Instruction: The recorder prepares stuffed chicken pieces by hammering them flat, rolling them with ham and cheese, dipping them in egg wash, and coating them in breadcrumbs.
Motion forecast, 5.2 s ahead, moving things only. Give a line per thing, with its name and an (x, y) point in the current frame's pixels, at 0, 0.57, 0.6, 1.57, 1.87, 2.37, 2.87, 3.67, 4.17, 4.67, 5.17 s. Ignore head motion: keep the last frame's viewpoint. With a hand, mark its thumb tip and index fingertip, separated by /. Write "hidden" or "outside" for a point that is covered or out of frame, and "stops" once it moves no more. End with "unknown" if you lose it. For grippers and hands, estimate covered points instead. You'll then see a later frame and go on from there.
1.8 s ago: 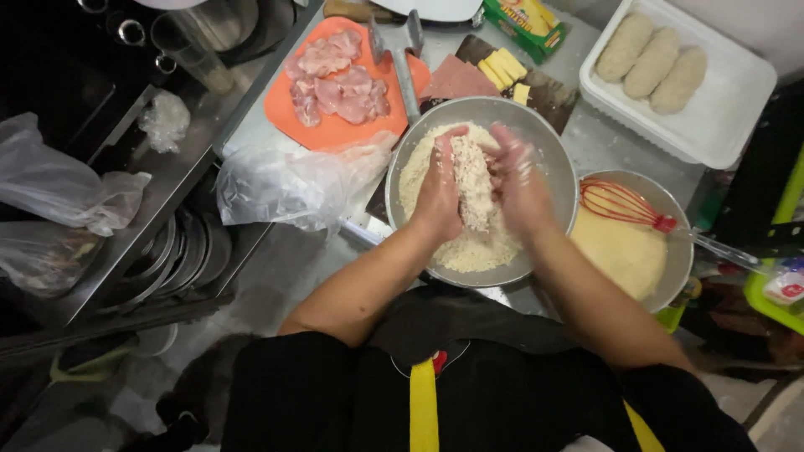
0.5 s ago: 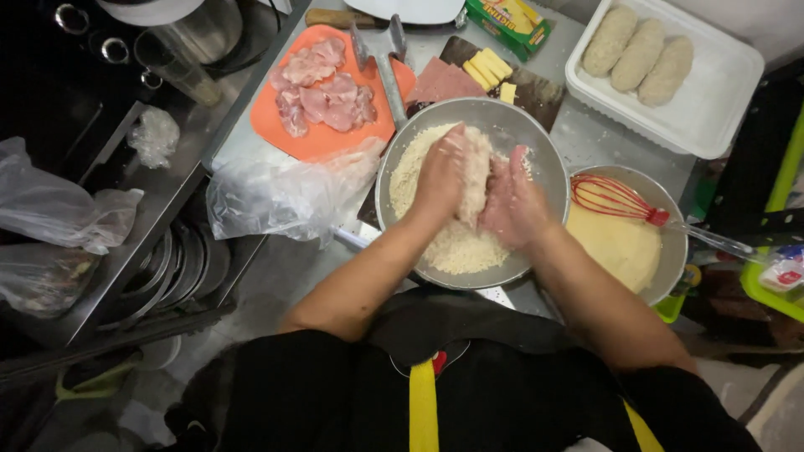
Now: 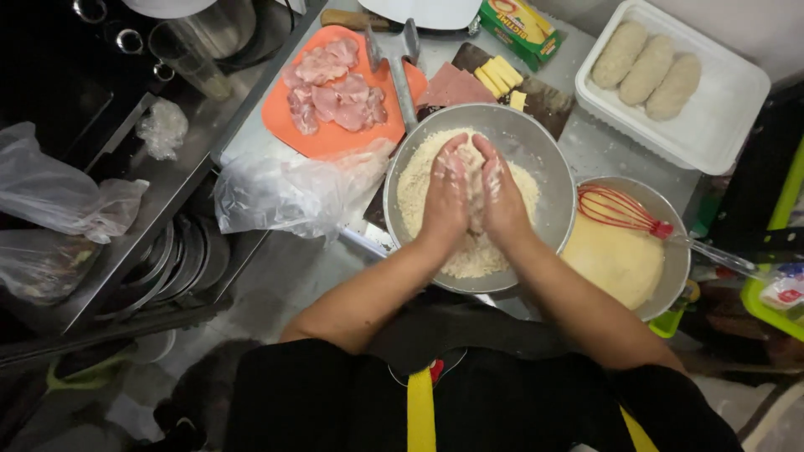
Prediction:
breaded stuffed chicken roll: (474, 183) (471, 195) (469, 195) (477, 193) (481, 191) (484, 204) (484, 201) (477, 188) (472, 188) (502, 203) (455, 191)
left hand: (454, 163)/(465, 143) (461, 183)/(462, 161) (462, 182)/(460, 158) (479, 204)/(465, 158) (465, 177)/(467, 157) (461, 146)/(476, 141) (470, 161)/(471, 129) (457, 167)/(474, 156) (442, 145)/(471, 144) (512, 197)/(509, 165) (422, 155)/(451, 144)
right hand: (492, 164)/(483, 140) (486, 177)/(473, 151) (490, 173)/(474, 148) (486, 179)/(481, 151) (492, 180)/(487, 149) (511, 167)/(472, 170) (493, 179)/(487, 163) (487, 168)/(476, 144) (534, 150)/(519, 117) (528, 178)/(486, 171) (559, 161)/(507, 142)

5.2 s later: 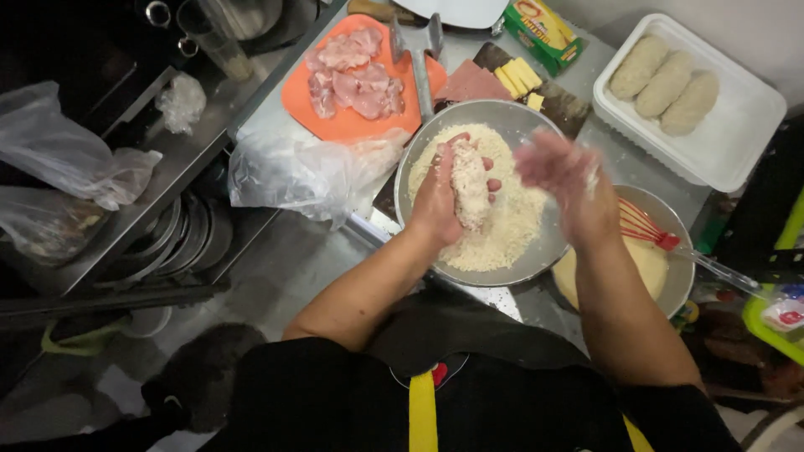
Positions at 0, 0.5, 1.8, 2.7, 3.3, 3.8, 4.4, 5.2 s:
breaded stuffed chicken roll: (469, 185) (482, 181) (634, 203) (607, 254) (599, 253) (637, 257) (596, 253) (610, 231)
left hand: (440, 147)/(468, 138) (470, 167)/(479, 147) (485, 261)/(507, 228) (485, 225)/(497, 211) (497, 187)/(507, 169) (517, 217)/(520, 214) (490, 181)/(499, 164) (506, 196)/(512, 184)
right hand: (577, 160)/(525, 140) (497, 179)/(499, 143) (649, 200)/(626, 175) (595, 268)/(597, 236) (593, 272)/(590, 242) (625, 256)/(619, 236) (593, 267)/(596, 234) (608, 226)/(588, 205)

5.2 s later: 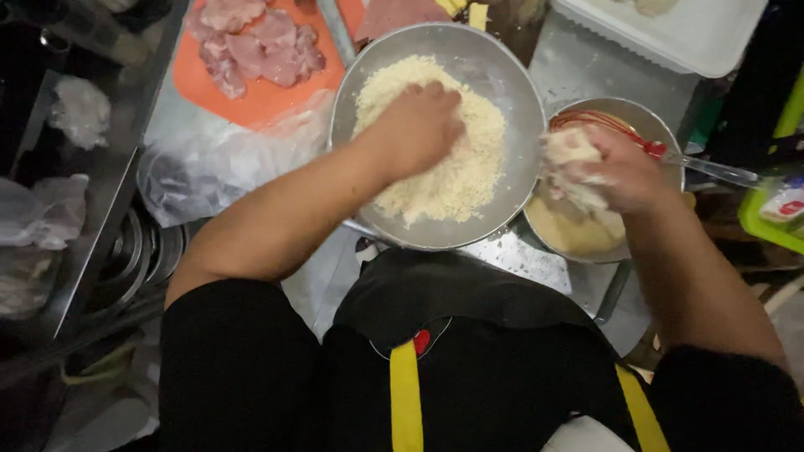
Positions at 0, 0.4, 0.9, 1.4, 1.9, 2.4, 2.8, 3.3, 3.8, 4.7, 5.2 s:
breaded stuffed chicken roll: (574, 166) (411, 179) (431, 176) (428, 163) (431, 175) (427, 177) (430, 173) (429, 176) (428, 174) (431, 173) (417, 175)
left hand: (451, 152)/(454, 135) (396, 166)/(397, 149) (420, 171)/(414, 162) (410, 185)/(409, 158) (418, 194)/(420, 156) (406, 196)/(401, 173) (416, 196)/(419, 140) (416, 182)/(420, 150) (409, 207)/(403, 163) (406, 188)/(401, 147) (409, 187)/(406, 157)
right hand: (570, 162)/(547, 138) (430, 199)/(419, 167) (453, 183)/(433, 152) (453, 170)/(442, 153) (448, 186)/(439, 152) (453, 186)/(436, 158) (437, 199)/(431, 133) (445, 183)/(434, 145) (457, 191)/(441, 149) (455, 179)/(444, 145) (429, 194)/(424, 152)

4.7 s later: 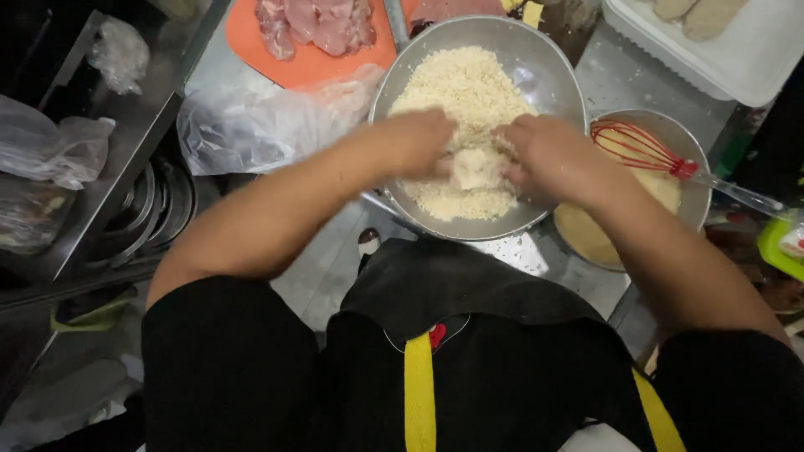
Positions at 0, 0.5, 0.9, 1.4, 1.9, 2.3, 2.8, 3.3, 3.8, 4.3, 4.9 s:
breaded stuffed chicken roll: (475, 168) (460, 168) (481, 91) (473, 120) (473, 119) (467, 129) (463, 133) (477, 124) (482, 121) (467, 135) (466, 123)
left hand: (448, 180)/(448, 139) (450, 179)/(451, 149) (447, 66)/(469, 49) (436, 76)/(461, 69) (453, 97)/(465, 84) (431, 78)/(459, 74) (427, 77)/(475, 90) (453, 100)/(473, 96) (455, 101)/(456, 75) (429, 78)/(477, 90) (452, 113)/(453, 89)
right hand: (500, 177)/(493, 142) (468, 189)/(470, 147) (488, 137)/(492, 94) (499, 95)/(478, 80) (489, 112)/(482, 82) (502, 91)/(483, 73) (529, 115)/(498, 100) (485, 118)/(483, 84) (531, 91)/(485, 71) (525, 75)/(508, 60) (472, 119)/(474, 78)

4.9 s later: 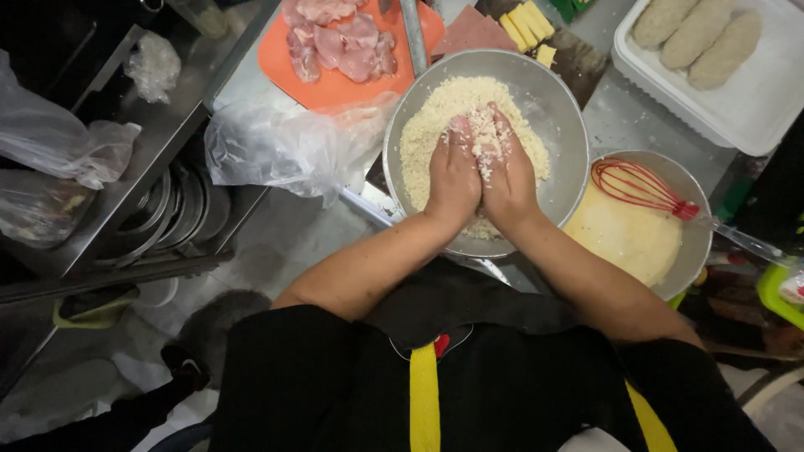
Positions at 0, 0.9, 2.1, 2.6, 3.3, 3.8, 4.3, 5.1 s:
breaded stuffed chicken roll: (482, 151) (485, 164) (479, 144) (472, 148) (493, 123) (496, 135) (519, 120) (491, 133)
left hand: (470, 140)/(471, 117) (460, 103)/(481, 90) (461, 123)/(480, 117) (455, 108)/(476, 106) (458, 118)/(477, 109) (492, 147)/(491, 124) (488, 131)/(475, 102) (477, 133)/(484, 106)
right hand: (489, 147)/(493, 109) (480, 176)/(470, 146) (488, 145)/(487, 100) (477, 134)/(472, 103) (546, 89)/(535, 65) (535, 76)/(526, 72) (564, 87)/(524, 81) (490, 141)/(504, 94)

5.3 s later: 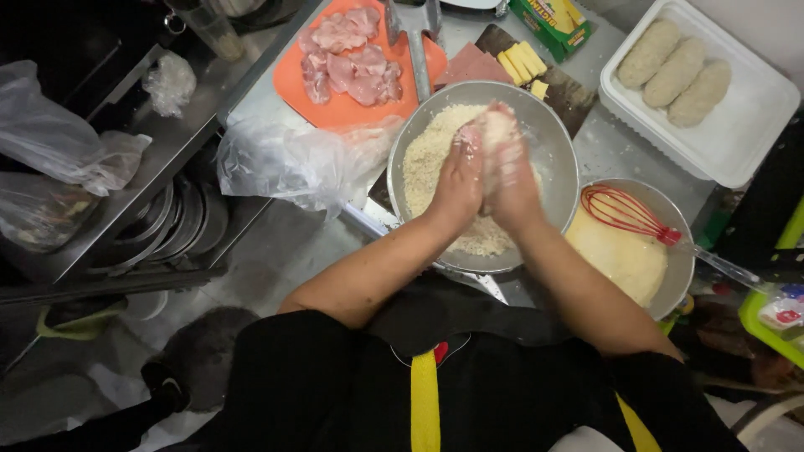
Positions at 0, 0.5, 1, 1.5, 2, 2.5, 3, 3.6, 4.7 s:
breaded stuffed chicken roll: (495, 151) (509, 162) (508, 158) (483, 160) (479, 164) (487, 141) (511, 144) (510, 148) (492, 166)
left hand: (470, 148)/(476, 125) (502, 165)/(504, 124) (487, 150)/(485, 107) (470, 142)/(485, 118) (464, 127)/(481, 119) (448, 97)/(452, 97) (474, 145)/(478, 129) (490, 164)/(488, 141) (479, 159)/(497, 151)
right hand: (507, 143)/(502, 110) (528, 143)/(499, 123) (539, 129)/(494, 111) (493, 158)/(489, 127) (492, 148)/(488, 118) (541, 135)/(501, 121) (583, 101)/(545, 102) (555, 98)/(542, 94) (522, 109)/(491, 109)

